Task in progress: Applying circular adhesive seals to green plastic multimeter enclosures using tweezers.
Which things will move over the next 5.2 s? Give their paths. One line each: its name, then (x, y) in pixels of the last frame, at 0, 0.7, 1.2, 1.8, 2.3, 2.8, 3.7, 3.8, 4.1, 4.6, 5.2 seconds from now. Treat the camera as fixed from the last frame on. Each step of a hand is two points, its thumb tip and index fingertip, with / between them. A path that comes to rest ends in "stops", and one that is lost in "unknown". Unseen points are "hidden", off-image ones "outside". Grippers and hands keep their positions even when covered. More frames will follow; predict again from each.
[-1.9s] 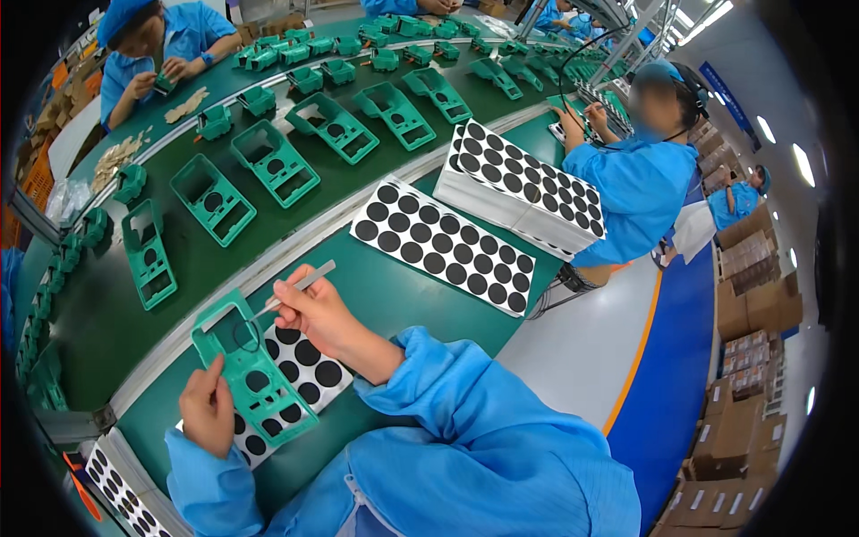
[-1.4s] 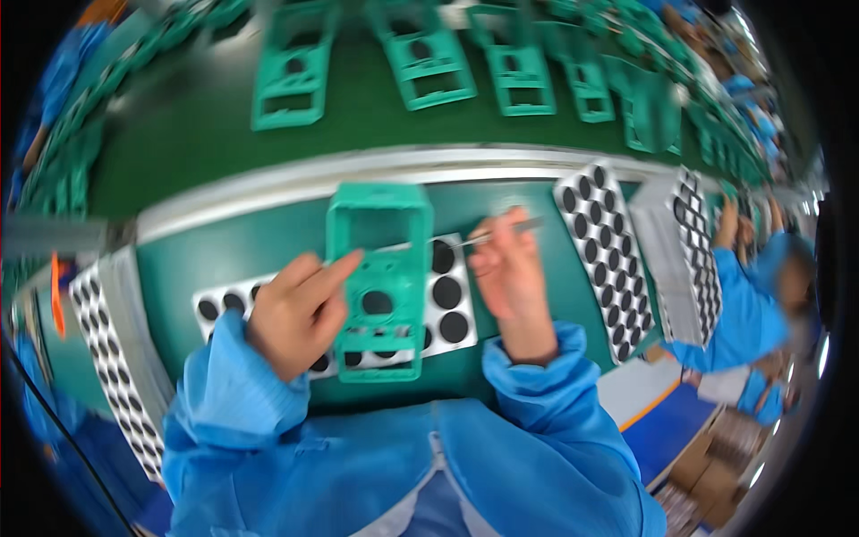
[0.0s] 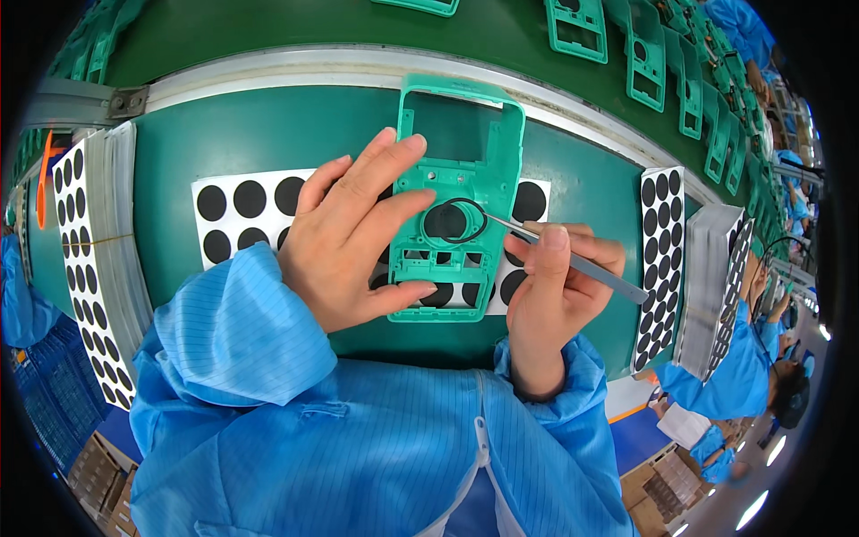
metal tweezers: (566, 256) (570, 259) (557, 263) (554, 264) (552, 264) (555, 265) (550, 274) (550, 274) (550, 273) (548, 266) (533, 272)
black adhesive ring seal: (462, 220) (465, 221) (450, 226) (447, 224) stops
left hand: (406, 289)/(423, 201) (403, 285)/(429, 186) (407, 284)/(430, 182) unknown
right hand: (551, 236)/(571, 240) (556, 239)/(578, 239) (530, 239)/(560, 242) (519, 240)/(553, 240) (517, 238)/(546, 241) (520, 242)/(551, 243) (511, 248)/(550, 251) (511, 248)/(550, 251) (508, 246)/(548, 248) (512, 239)/(541, 241) (489, 236)/(516, 241)

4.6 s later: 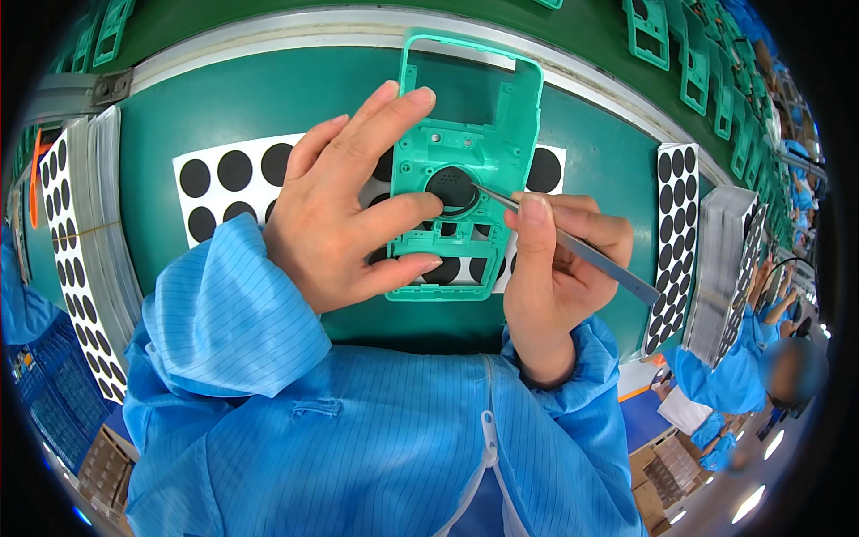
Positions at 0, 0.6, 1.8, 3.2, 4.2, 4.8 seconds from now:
metal tweezers: (568, 242) (553, 248) (578, 205) (556, 174) (630, 180) (625, 178)
green plastic multimeter enclosure: (460, 170) (453, 168) (418, 180) (419, 175) (487, 164) outside
left hand: (414, 259)/(424, 204) (414, 262)/(430, 197) (395, 248)/(451, 182) (413, 230)/(443, 187) (405, 239)/(472, 196) outside
right hand: (528, 210)/(560, 214) (502, 206)/(533, 213) (529, 196)/(555, 186) (498, 188)/(521, 183) (594, 165)/(608, 164) (621, 160)/(619, 164)

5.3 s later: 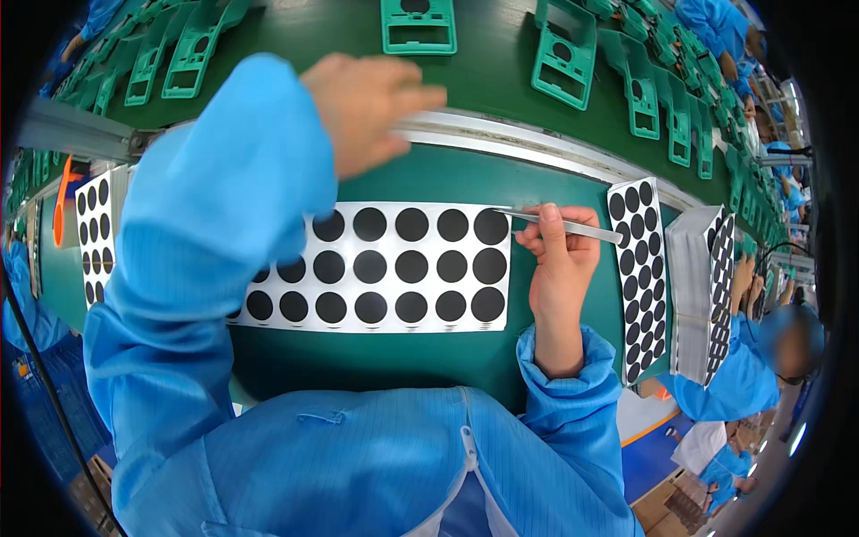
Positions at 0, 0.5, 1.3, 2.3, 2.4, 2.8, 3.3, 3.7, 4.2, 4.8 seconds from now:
metal tweezers: (560, 224) (550, 233) (565, 244) (568, 261) (568, 247) (560, 238) (563, 258) (557, 266) (606, 316) (608, 254)
black adhesive ring seal: (491, 226) (491, 226) (491, 226) (491, 226) (491, 226) (491, 226) (491, 226) (495, 230) (514, 281) (541, 237)
left hand: (389, 135)/(436, 90) (410, 310)/(452, 267) (458, 279)/(488, 252) (466, 262)/(481, 237) (466, 263)/(481, 238) (465, 265)/(482, 241) (461, 264)/(481, 238) (467, 259)/(489, 228) (482, 287)/(498, 237) (422, 272)/(469, 186)
right hand: (551, 210)/(556, 212) (526, 217)/(540, 217) (535, 230)/(549, 232) (530, 242)/(548, 246) (536, 233)/(554, 236) (535, 222)/(548, 225) (526, 242)/(541, 246) (518, 254)/(532, 255) (583, 302)/(607, 306) (611, 240)/(615, 249)

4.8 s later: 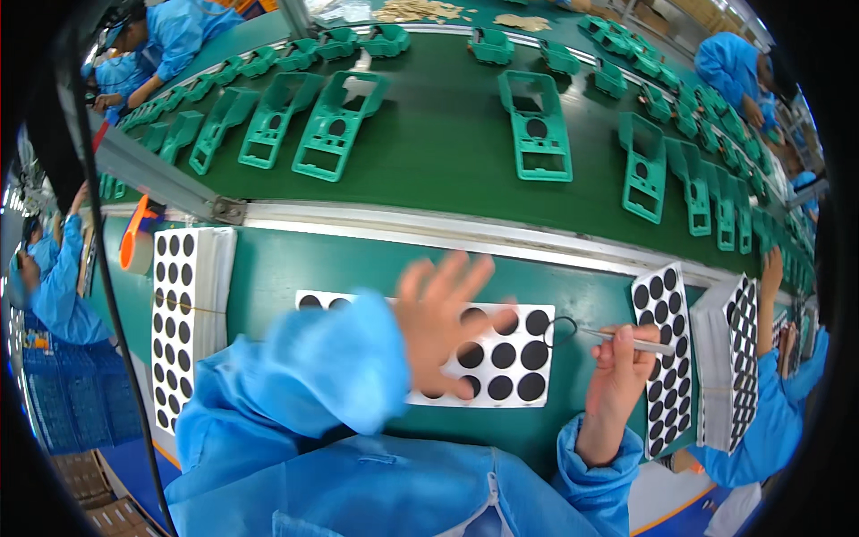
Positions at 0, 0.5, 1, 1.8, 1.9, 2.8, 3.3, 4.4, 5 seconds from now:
metal tweezers: (624, 341) (614, 336) (603, 326) (532, 343) (530, 345) (527, 344) (527, 345) (515, 353) (516, 352)
green plastic multimeter enclosure: (274, 121) (287, 120) (362, 141) (455, 299) stops
black adhesive ring seal: (560, 332) (548, 327) (548, 316) (452, 312) stops
left hand: (461, 359)/(503, 288) (270, 130)/(274, 116) (311, 146)/(331, 123) (428, 358)/(444, 282) (426, 358)/(444, 283) (424, 359)/(444, 291) (427, 355)/(431, 322) (428, 358)/(454, 308) (425, 354)/(459, 307)
right hand: (626, 328)/(631, 336) (612, 322)/(614, 329) (609, 314)/(605, 323) (510, 330)/(533, 330) (510, 328)/(532, 330) (505, 328)/(529, 328) (504, 329)/(523, 331) (482, 327)/(498, 331) (482, 330)/(498, 329)

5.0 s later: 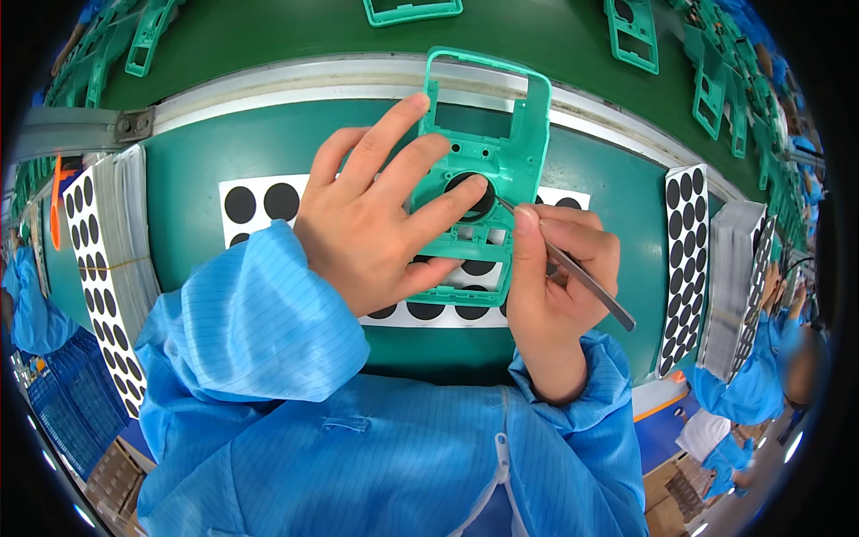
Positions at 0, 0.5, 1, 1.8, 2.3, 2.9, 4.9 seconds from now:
metal tweezers: (566, 262) (646, 258) (652, 250) (631, 257) (635, 274) (712, 293) (637, 216)
green plastic multimeter enclosure: (476, 181) (500, 116) outside outside stops
green plastic multimeter enclosure: hidden (114, 53) (114, 53) (114, 53) (114, 53) (114, 53) (433, 59)
black adhesive ring seal: (470, 197) (462, 123) outside outside stops
black adhesive ring seal: hidden (570, 264) (570, 264) (570, 264) (573, 265) (661, 279) (597, 205)
left hand: (427, 259)/(478, 192) (377, 175)/(447, 135) outside (528, 273)/(559, 266) (530, 279)/(564, 256) (531, 303)/(585, 257) (351, 24)/outside
right hand: (514, 226)/(542, 227) (635, 236)/(647, 241) (634, 227)/(647, 227) (604, 246)/(618, 245) (598, 268)/(616, 268) (726, 288)/(722, 290) (652, 202)/(645, 212)

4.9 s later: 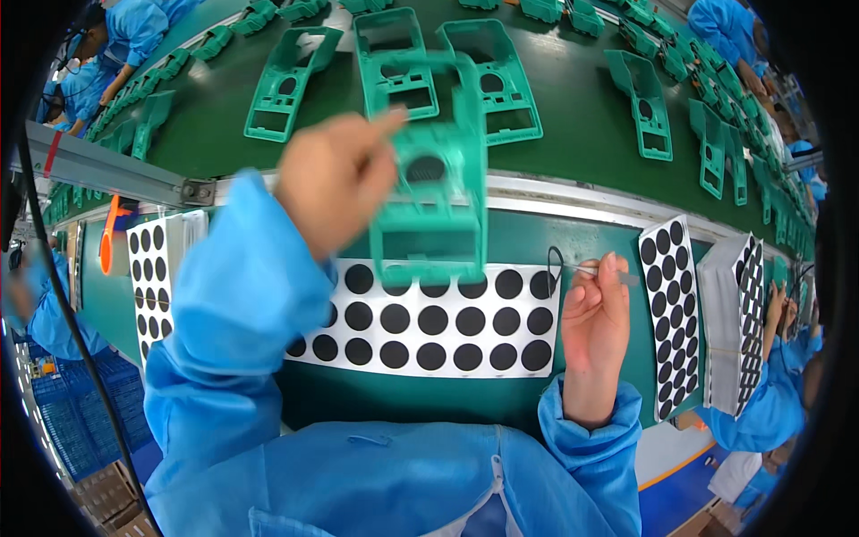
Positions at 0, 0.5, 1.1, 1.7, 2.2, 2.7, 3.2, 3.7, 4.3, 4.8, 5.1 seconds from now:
metal tweezers: (599, 273) (573, 302) (547, 303) (546, 304) (544, 304) (541, 305) (518, 319) (590, 297) (599, 300) (615, 304) (610, 331)
green plastic multimeter enclosure: (427, 168) (463, 255) (464, 256) (463, 255) (464, 254) (464, 257) (464, 252) (458, 243) (262, 78) (296, 88) (296, 88)
black adhesive ring seal: (554, 270) (476, 264) (458, 267) (457, 267) (459, 266) (459, 268) (460, 264) (461, 247) (367, 152) (297, 89) (297, 89)
left hand: (366, 146)/(379, 108) (430, 287)/(436, 218) (430, 314)/(446, 237) (432, 315)/(442, 249) (436, 317)/(437, 277) (436, 319)/(439, 280) (437, 319)/(469, 273) (426, 291)/(453, 258) (239, 109)/(252, 82) (477, 309)/(518, 295) (517, 363)/(546, 358)
right hand: (611, 258)/(606, 268) (546, 284)/(570, 284) (517, 284)/(545, 284) (514, 286)/(543, 284) (515, 284)/(537, 285) (506, 283)/(530, 283) (483, 287)/(495, 288) (581, 281)/(593, 283) (588, 279)/(599, 281) (596, 297)/(608, 292) (586, 334)/(601, 325)

